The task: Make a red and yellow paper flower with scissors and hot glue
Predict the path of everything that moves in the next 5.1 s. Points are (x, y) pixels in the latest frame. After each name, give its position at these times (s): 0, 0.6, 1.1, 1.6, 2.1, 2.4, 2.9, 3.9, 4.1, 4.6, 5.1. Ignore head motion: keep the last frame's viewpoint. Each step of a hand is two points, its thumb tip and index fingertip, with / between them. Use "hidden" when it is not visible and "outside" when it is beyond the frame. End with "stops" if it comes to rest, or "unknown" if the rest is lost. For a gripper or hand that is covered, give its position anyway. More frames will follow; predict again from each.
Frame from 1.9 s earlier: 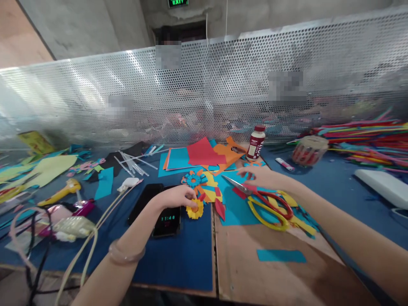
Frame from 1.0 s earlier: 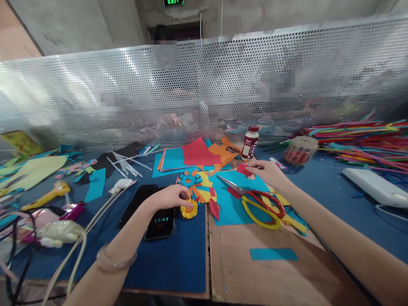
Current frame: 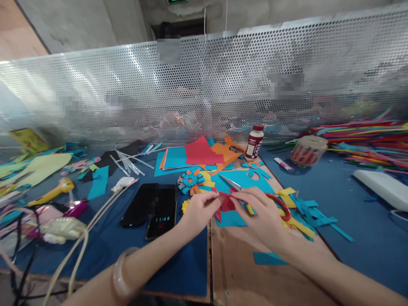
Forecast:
small red paper piece: (226, 202) (224, 198) (227, 203) (227, 202) (227, 205) (228, 205) (228, 205) (230, 208) (231, 209) (229, 209) (226, 208)
left hand: (223, 198)/(226, 205) (225, 198)/(231, 199) (230, 207)/(232, 207) (230, 206)/(227, 205) (227, 204)/(229, 204) (227, 204)/(229, 204) (227, 204)/(230, 204) (229, 205)/(230, 209) (230, 208)/(230, 213) (229, 207)/(227, 213) (226, 204)/(226, 207)
right hand: (236, 200)/(231, 197) (234, 207)/(222, 197) (233, 201)/(226, 198) (229, 197)/(227, 199) (229, 196)/(227, 196) (230, 196)/(227, 197) (230, 196)/(228, 198) (232, 198)/(232, 201) (232, 198)/(236, 203) (243, 182)/(240, 195) (228, 208)/(232, 221)

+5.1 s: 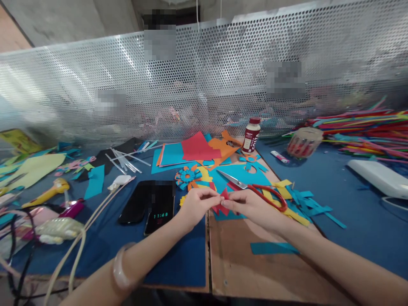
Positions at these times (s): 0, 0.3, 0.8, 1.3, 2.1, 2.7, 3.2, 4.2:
small red paper piece: (224, 202) (224, 201) (228, 205) (231, 222) (225, 201) (225, 201) (225, 196) (222, 198)
left hand: (224, 198)/(223, 201) (223, 197)/(223, 201) (226, 205)/(227, 209) (232, 215)/(230, 219) (223, 197)/(220, 202) (222, 195)/(218, 190) (222, 206)/(224, 199) (223, 203)/(219, 183)
right hand: (225, 202)/(229, 214) (226, 202)/(233, 212) (227, 206)/(232, 216) (230, 210)/(238, 224) (230, 200)/(235, 208) (233, 205)/(224, 201) (236, 201)/(231, 200) (232, 203)/(232, 205)

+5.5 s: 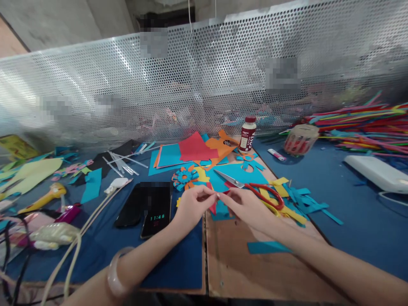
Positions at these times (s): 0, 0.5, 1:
small red paper piece: (215, 201) (220, 198) (213, 191)
left hand: (218, 195)/(217, 197) (220, 200)/(219, 200) (216, 193)/(211, 192)
right hand: (221, 194)/(229, 206) (232, 194)/(238, 199) (250, 193)/(259, 192)

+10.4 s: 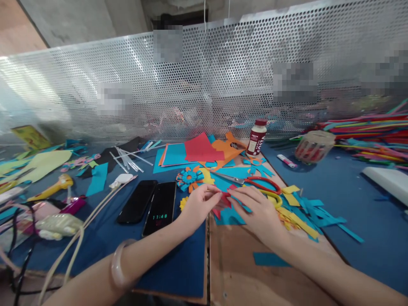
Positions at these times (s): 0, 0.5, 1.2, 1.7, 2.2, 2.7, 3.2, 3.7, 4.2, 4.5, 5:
left hand: (224, 193)/(220, 194) (222, 193)/(224, 185) (223, 198)/(224, 191) (226, 201)/(228, 192) (224, 197)/(220, 191) (227, 205)/(222, 193) (228, 204)/(222, 194) (230, 208)/(228, 202) (228, 207)/(228, 204) (228, 207)/(227, 207) (227, 205)/(227, 210)
right hand: (233, 199)/(227, 193) (234, 198)/(227, 196) (231, 204)/(226, 199) (231, 203)/(228, 206) (229, 201)/(231, 201) (230, 201)/(230, 186) (229, 199)/(228, 200) (233, 195)/(232, 196) (231, 196)/(231, 201) stops

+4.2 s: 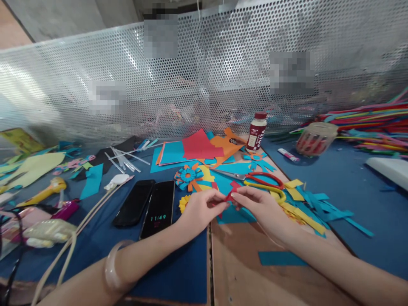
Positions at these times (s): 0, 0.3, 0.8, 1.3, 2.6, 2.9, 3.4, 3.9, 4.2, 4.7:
small red paper piece: (230, 196) (230, 196) (231, 198) (231, 200) (233, 202) (231, 203) (231, 203) (231, 205) stops
left hand: (230, 205)/(230, 202) (230, 206)/(228, 205) (228, 203)/(229, 208) (231, 205)/(230, 210) (232, 209)/(233, 213) (233, 210)/(231, 214) (233, 208)/(232, 214) (233, 208)/(232, 213) (233, 208)/(233, 215) (235, 208)/(234, 216)
right hand: (232, 193)/(232, 198) (231, 194)/(233, 200) (231, 194)/(232, 200) (232, 195)/(232, 202) (233, 197)/(232, 203) (232, 197)/(231, 203) (232, 198)/(231, 204) (231, 199)/(232, 204) (231, 200)/(236, 208) (234, 197)/(239, 206)

